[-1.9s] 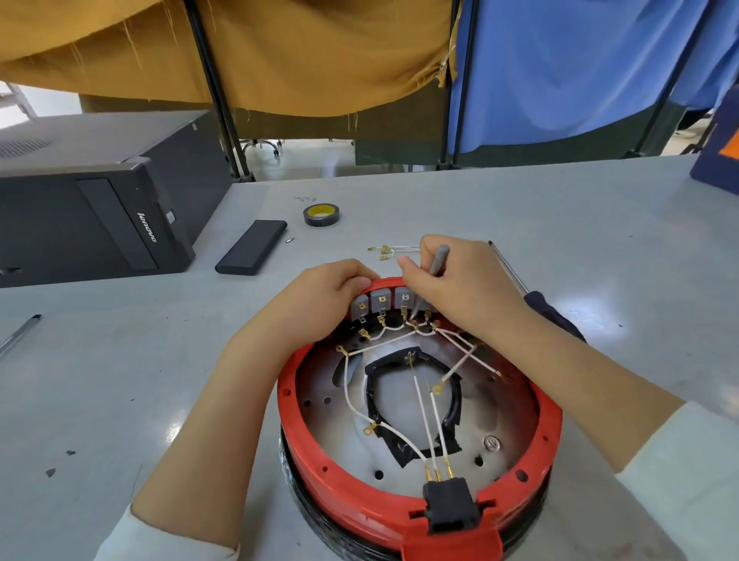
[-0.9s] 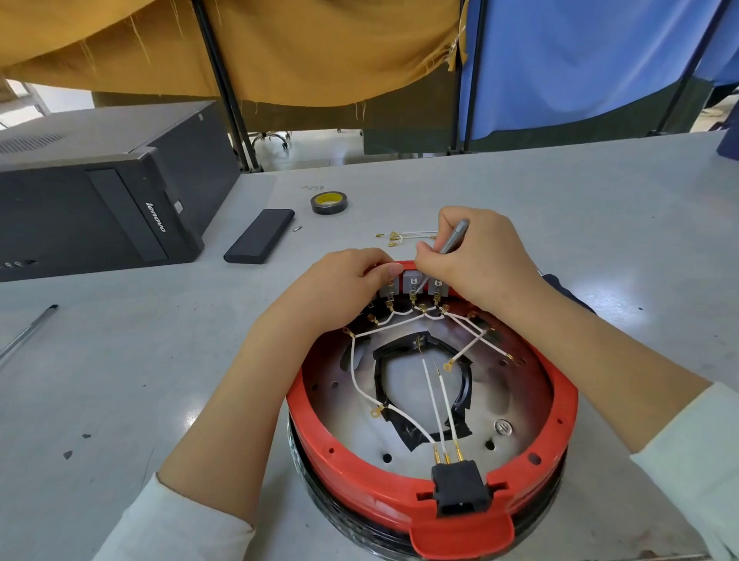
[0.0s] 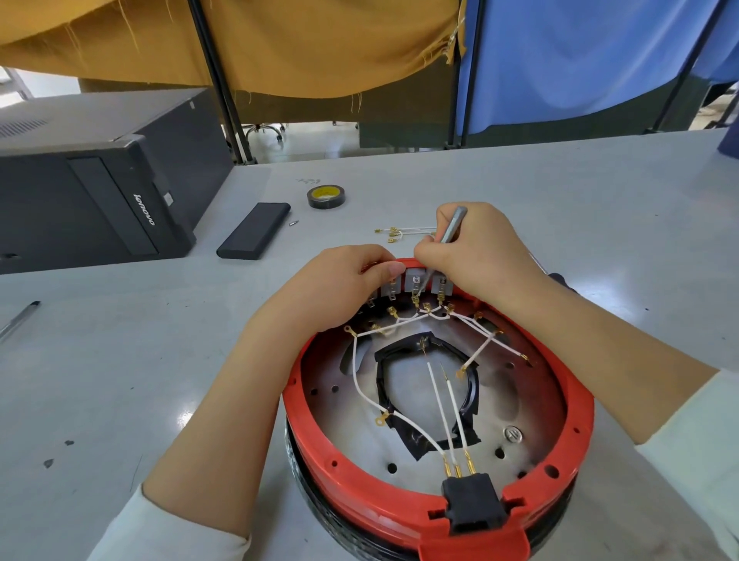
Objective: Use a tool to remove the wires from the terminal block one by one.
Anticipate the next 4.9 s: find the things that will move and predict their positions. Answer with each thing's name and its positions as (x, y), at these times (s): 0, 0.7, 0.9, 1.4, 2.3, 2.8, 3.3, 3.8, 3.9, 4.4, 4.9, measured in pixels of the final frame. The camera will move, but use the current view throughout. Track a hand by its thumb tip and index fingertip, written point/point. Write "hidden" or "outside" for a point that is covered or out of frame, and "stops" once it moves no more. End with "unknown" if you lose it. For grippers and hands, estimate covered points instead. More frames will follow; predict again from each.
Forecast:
gray pen-shaped screwdriver: (443, 244) (442, 247) (451, 245) (465, 247) (450, 246) (451, 247) (451, 246) (451, 243) (447, 244) (464, 271) (476, 332)
white wire with several brass connectors: (445, 315) (445, 315) (445, 315) (445, 315) (445, 315) (445, 315) (445, 315) (445, 315) (445, 315) (445, 315) (423, 324)
left hand: (399, 256)/(400, 265) (398, 256)/(402, 266) (398, 255)/(401, 266) (379, 259)/(373, 268) (391, 251)/(398, 264) (392, 250)/(398, 261) (391, 251)/(398, 263) (391, 251)/(397, 262) (391, 251)/(397, 262) (393, 252)/(396, 267) (393, 251)/(396, 259)
right hand: (423, 244)/(450, 248) (419, 247)/(447, 251) (428, 238)/(454, 249) (442, 239)/(465, 251) (432, 242)/(459, 252) (432, 243)/(457, 250) (433, 242)/(461, 250) (435, 238)/(466, 246) (434, 240)/(463, 249) (407, 277)/(400, 292) (472, 361)/(458, 342)

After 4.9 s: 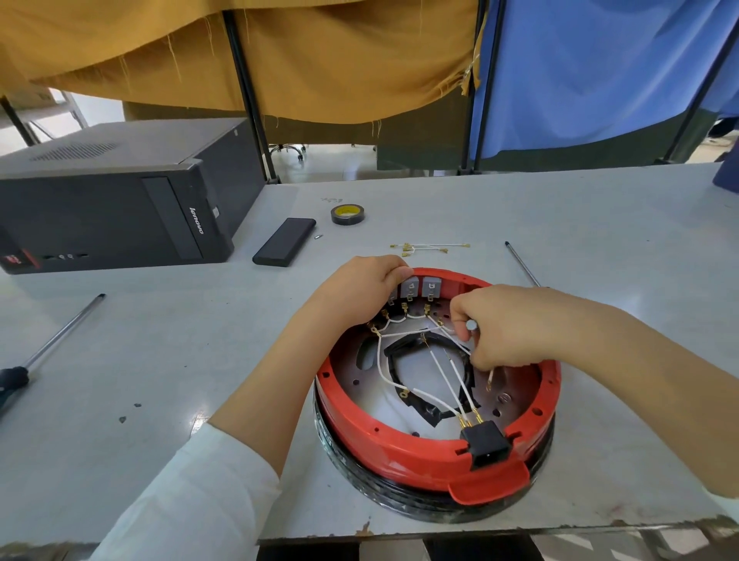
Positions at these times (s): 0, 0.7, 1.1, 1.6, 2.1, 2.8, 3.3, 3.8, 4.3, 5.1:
red round cooker base: (435, 387) (435, 391) (433, 390) (438, 395) (438, 394) (439, 392) (444, 383) (437, 391) (427, 367) (434, 364)
gray pen-shaped screwdriver: (472, 330) (499, 294) (518, 287) (503, 292) (528, 289) (561, 209) (467, 242) (480, 240) (489, 275) (492, 267)
white wire with several brass connectors: (428, 318) (426, 310) (426, 302) (417, 320) (432, 318) (471, 166) (427, 237) (407, 244) stops
left hand: (406, 262)/(408, 269) (405, 263)/(408, 274) (409, 261)/(411, 268) (426, 286)/(419, 307) (412, 280)/(404, 306) (437, 301)/(417, 304) (412, 274)/(410, 269) (404, 271)/(407, 265) (334, 293)/(322, 275) (342, 287)/(342, 280)
right hand: (469, 354)/(458, 337) (502, 277)/(487, 280) (532, 281)/(508, 278) (488, 285)/(490, 288) (511, 283)/(517, 290) (540, 212)/(542, 206) (473, 249)/(459, 243) (456, 247)/(460, 244) (491, 289)/(474, 278) (473, 279)/(469, 265)

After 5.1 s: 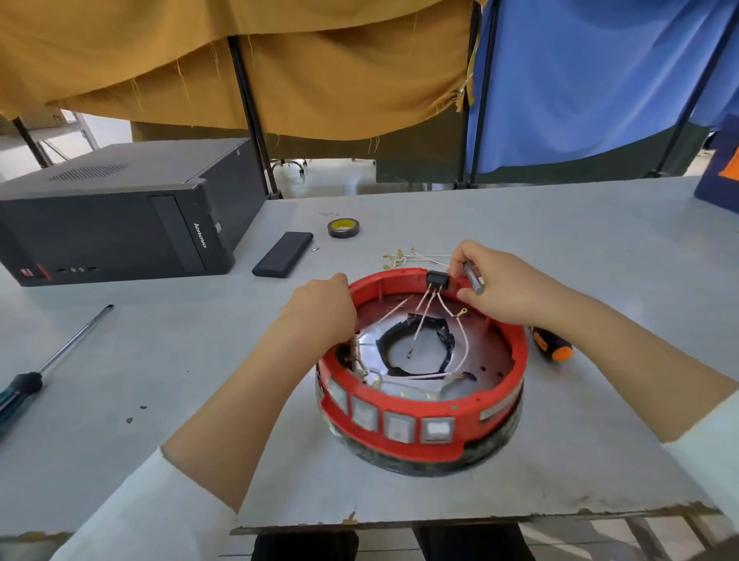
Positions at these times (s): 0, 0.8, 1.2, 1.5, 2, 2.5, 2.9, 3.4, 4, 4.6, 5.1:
red round cooker base: (420, 368) (415, 391) (422, 394) stops
gray pen-shaped screwdriver: (472, 276) (430, 248) (427, 254) (423, 256) (418, 255) (420, 253) (410, 257) stops
left hand: (335, 297)/(335, 290) (377, 286)/(389, 271) (385, 284)/(392, 271) (379, 280)/(394, 270) (373, 282)/(393, 270) stops
right hand: (456, 288)/(451, 275) (403, 230)/(417, 257) (397, 238)/(422, 258) (395, 244)/(420, 258) (393, 249)/(414, 260) (398, 235)/(423, 258) (385, 239)/(411, 261) (392, 234)/(408, 257) (382, 241)/(407, 262) (389, 234)/(407, 259) (387, 237)/(406, 261)

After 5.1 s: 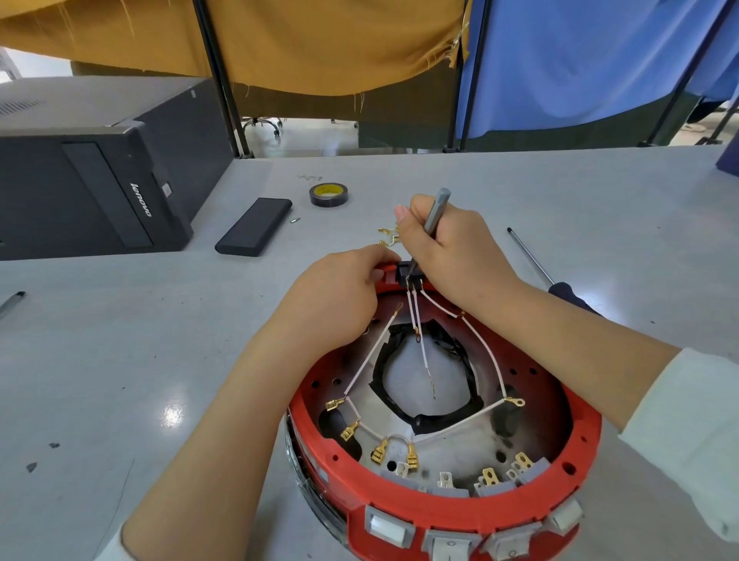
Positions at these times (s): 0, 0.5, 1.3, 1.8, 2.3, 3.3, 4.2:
right hand: (397, 206)/(425, 241) (404, 203)/(431, 237) (406, 200)/(432, 233) (392, 218)/(425, 243) (409, 214)/(430, 246) (401, 228)/(414, 251) (400, 226)/(417, 243)

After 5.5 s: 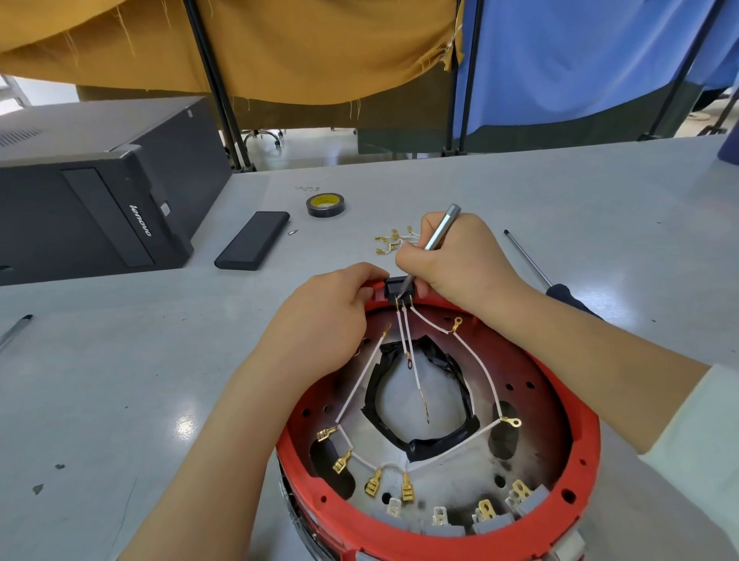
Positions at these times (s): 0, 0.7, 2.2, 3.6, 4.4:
red round cooker base: (438, 428) (437, 427) (447, 436) (451, 410) (456, 406)
gray pen-shaped screwdriver: (428, 250) (431, 247) (416, 392) (433, 218) (429, 242)
short white wire: (403, 334) (403, 334) hidden (425, 250) (410, 256)
right hand: (403, 249)/(425, 259) (406, 244)/(430, 255) (402, 410)/(398, 368) (423, 249)/(426, 228) (426, 259)/(423, 244)

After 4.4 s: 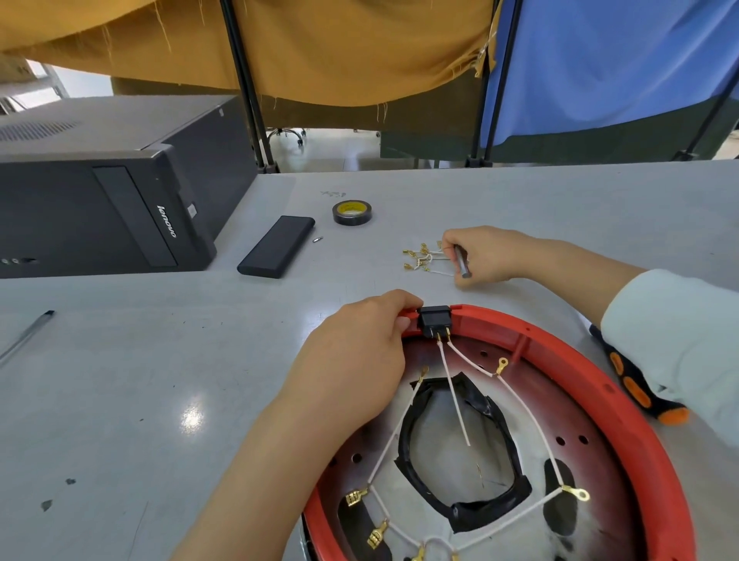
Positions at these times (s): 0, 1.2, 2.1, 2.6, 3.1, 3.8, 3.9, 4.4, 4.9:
red round cooker base: (494, 453) (471, 461) (472, 465) (469, 467) (468, 466) (468, 466) (468, 467) (472, 467) (476, 467)
gray pen-shaped screwdriver: (462, 260) (472, 275) (460, 273) (466, 270) stops
right hand: (457, 278)/(456, 262) (440, 242)/(455, 290) (430, 249)/(453, 292) (434, 249)/(467, 282) (439, 252)/(472, 287) (441, 245)/(453, 289) (442, 242)/(450, 286) (443, 240)/(451, 283) (440, 233)/(447, 282)

